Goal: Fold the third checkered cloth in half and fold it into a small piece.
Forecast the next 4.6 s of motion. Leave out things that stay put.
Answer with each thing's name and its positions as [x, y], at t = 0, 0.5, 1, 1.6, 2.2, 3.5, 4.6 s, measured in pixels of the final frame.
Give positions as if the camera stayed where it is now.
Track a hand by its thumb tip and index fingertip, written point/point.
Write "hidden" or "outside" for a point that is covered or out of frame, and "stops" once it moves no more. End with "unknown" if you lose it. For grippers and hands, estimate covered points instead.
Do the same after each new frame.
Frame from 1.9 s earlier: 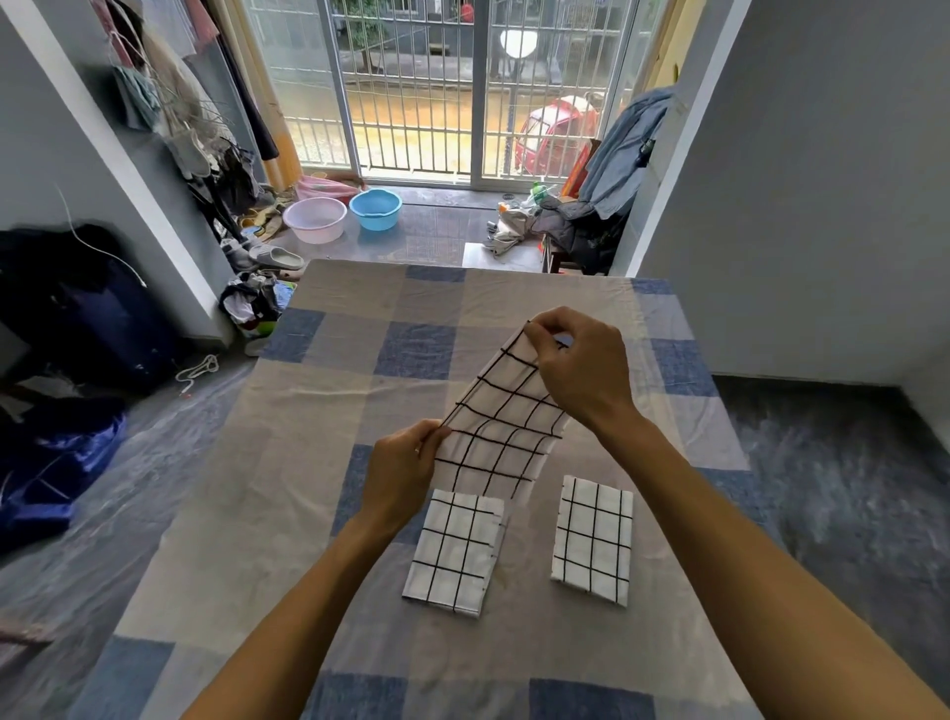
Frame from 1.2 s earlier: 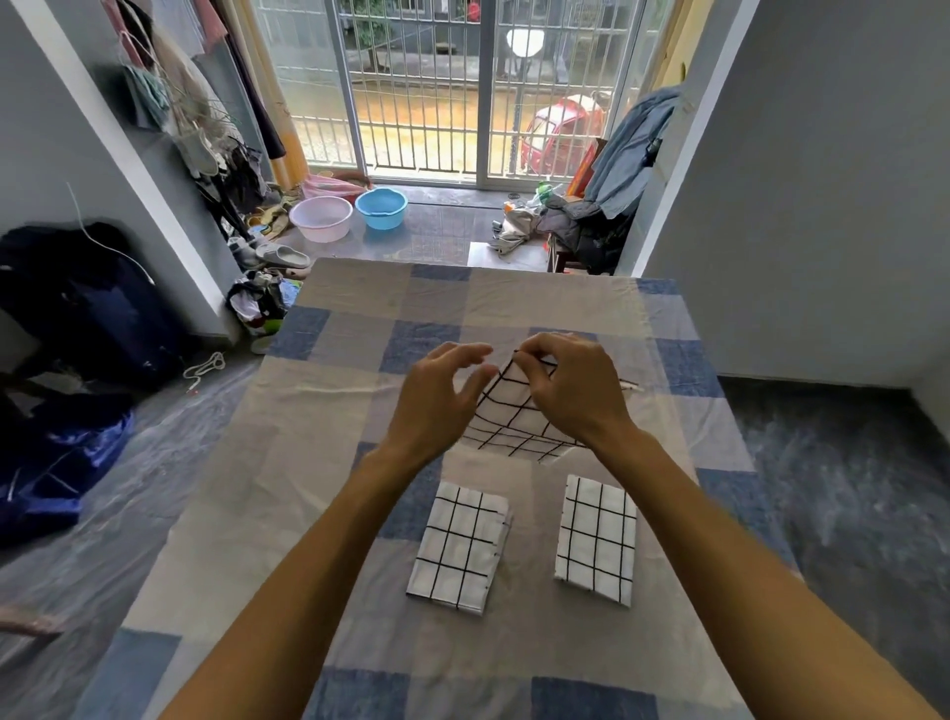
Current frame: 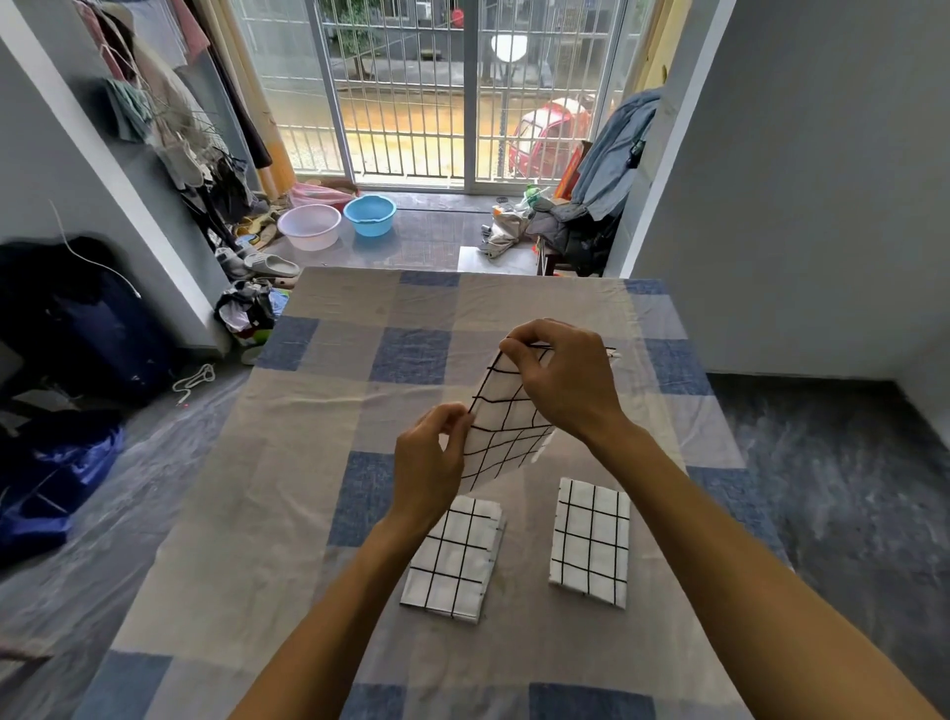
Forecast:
white checkered cloth: [508, 419] [513, 421] [494, 460] [496, 462] [487, 471] [489, 449] [481, 451]
left hand: [471, 418]/[473, 415] [488, 431]/[484, 436] [487, 407]/[484, 425] [471, 407]/[464, 405] [469, 402]/[469, 386] [458, 432]/[461, 432] [477, 406]/[485, 394]
right hand: [503, 341]/[504, 343] [508, 330]/[512, 327] [489, 411]/[481, 403] [492, 413]/[493, 424] [490, 426]/[491, 430] [512, 396]/[510, 388] [483, 389]/[475, 388]

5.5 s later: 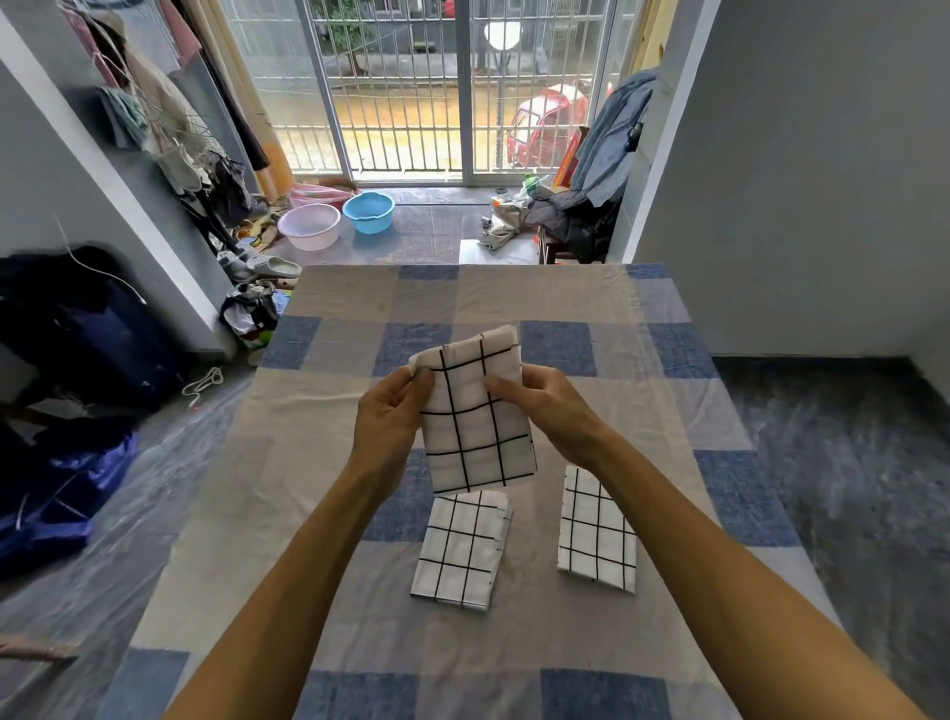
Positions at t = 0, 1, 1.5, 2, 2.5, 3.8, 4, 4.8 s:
white checkered cloth: [473, 410] [457, 404] [480, 452] [482, 462] [489, 486] [472, 455] [455, 468] [476, 488]
left hand: [432, 371]/[445, 364] [395, 387]/[377, 369] [469, 397]/[474, 392] [488, 407]/[477, 383] [476, 406]/[471, 407] [479, 427]/[481, 417] [461, 426]/[465, 426] [445, 479]/[451, 478]
right hand: [486, 378]/[481, 379] [509, 374]/[514, 380] [488, 404]/[496, 397] [474, 410]/[478, 406] [458, 413]/[469, 419] [482, 423]/[488, 425] [490, 425]/[498, 426] [488, 432]/[489, 424]

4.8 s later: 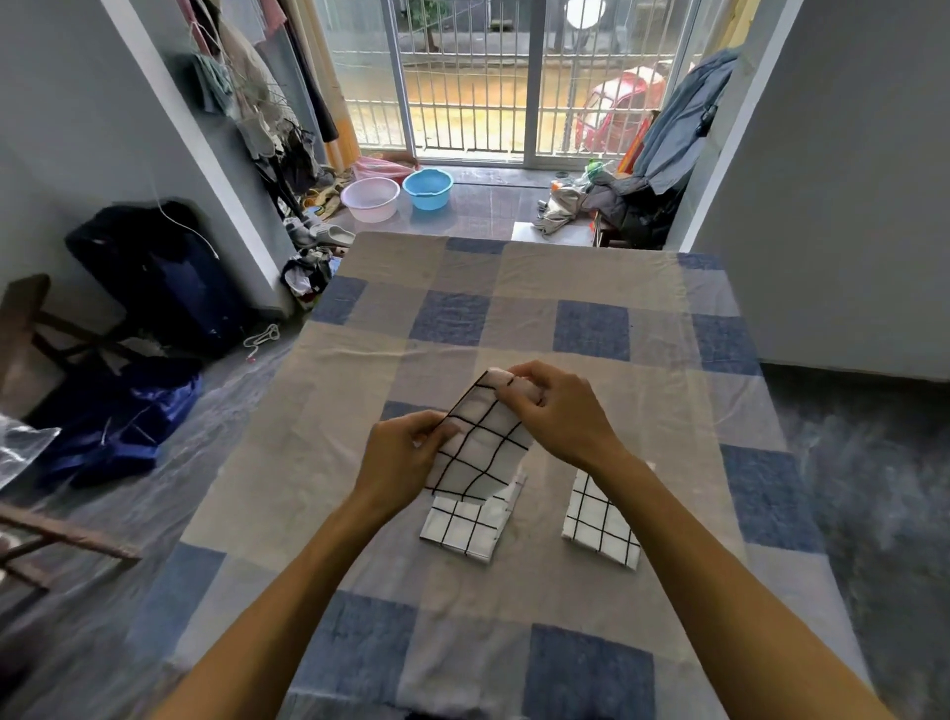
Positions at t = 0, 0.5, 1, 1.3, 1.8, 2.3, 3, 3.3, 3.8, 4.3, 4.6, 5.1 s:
white checkered cloth: [484, 438] [429, 453] [349, 410] [350, 398] [373, 364] [388, 347] stops
white checkered cloth: [471, 521] [471, 521] [471, 521] [471, 521] [471, 521] [471, 521] [471, 521] [471, 521] [471, 521] [471, 521] [471, 521] [479, 497]
left hand: [455, 424]/[461, 425] [389, 443]/[392, 445] [314, 408]/[313, 415] [318, 391]/[317, 397] [348, 359]/[347, 364] [365, 343]/[361, 338] [379, 376]/[379, 363] [371, 385]/[376, 375] [370, 382]/[376, 374] [392, 409]/[401, 408] [431, 529]/[437, 510] [426, 534]/[428, 530]
right hand: [499, 384]/[502, 378] [463, 408]/[463, 415] [372, 369]/[376, 377] [370, 355]/[377, 364] [385, 322]/[392, 327] [397, 332]/[410, 318] [385, 360]/[407, 340] [383, 380]/[395, 365] [390, 382]/[396, 368] [427, 408]/[442, 398] [452, 493]/[469, 480] [442, 543]/[468, 524]

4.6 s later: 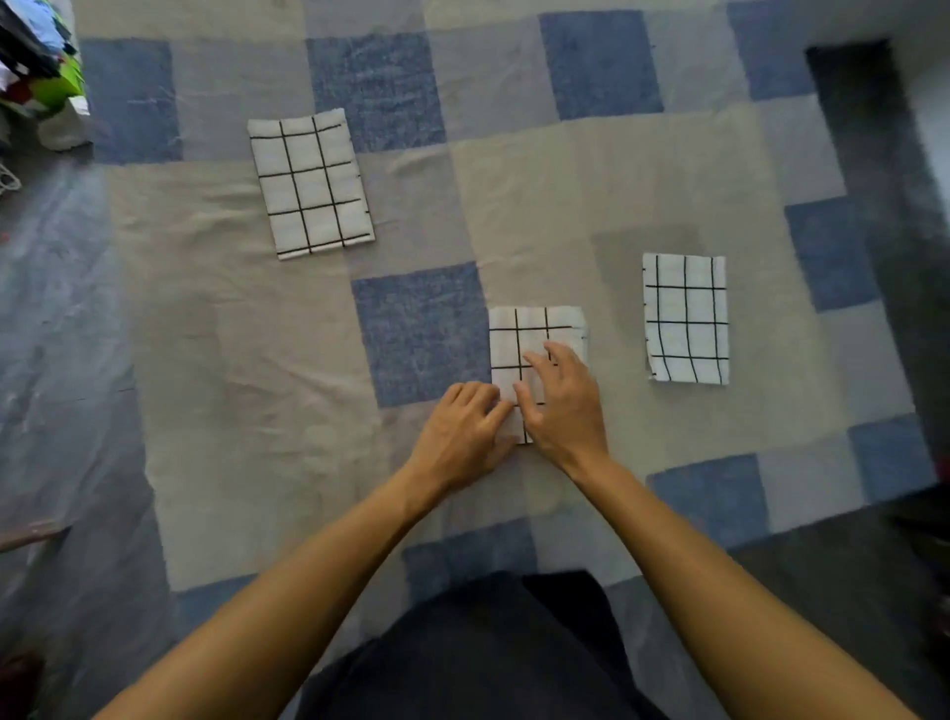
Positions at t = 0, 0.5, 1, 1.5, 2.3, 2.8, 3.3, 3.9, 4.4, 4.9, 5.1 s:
white checkered cloth: [534, 364] [540, 368] [538, 317] [435, 91] [469, 153] [478, 163] stops
left hand: [511, 434]/[502, 407] [500, 438]/[503, 434] [494, 354]/[493, 346] [396, 64]/[388, 71] [447, 213]/[445, 214] [448, 234]/[447, 229] [452, 234]/[451, 220] [451, 208]/[435, 180] [559, 306]/[542, 265] [684, 358]/[661, 324] [686, 382]/[668, 352]
right hand: [519, 384]/[527, 357] [528, 442]/[542, 406] [544, 353]/[532, 344] [465, 59]/[452, 38] [511, 200]/[501, 193] [512, 219]/[503, 204] [496, 225]/[509, 195] [501, 198]/[512, 168] [633, 288]/[644, 248] [746, 356]/[747, 326] [726, 381]/[729, 348]

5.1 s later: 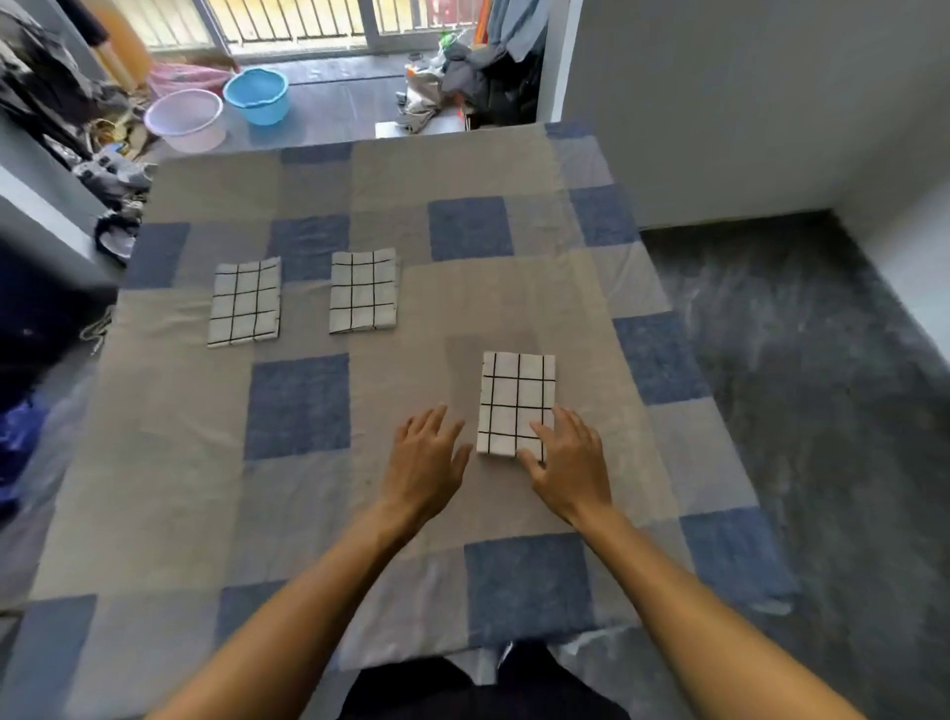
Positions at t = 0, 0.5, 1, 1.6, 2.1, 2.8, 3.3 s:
white checkered cloth: [517, 404] [517, 404] [516, 395] [504, 345] [471, 243] [480, 277] [489, 284]
left hand: [468, 443]/[461, 419] [500, 467]/[495, 455] [500, 417]/[495, 420] [470, 330]/[470, 328] [443, 209]/[436, 213] [456, 309]/[463, 303] [457, 321]/[464, 315]
right hand: [522, 450]/[535, 424] [530, 471]/[539, 446] [538, 451]/[534, 432] [526, 340]/[513, 332] [502, 220]/[498, 212] [517, 298]/[509, 296] [515, 312]/[511, 306]

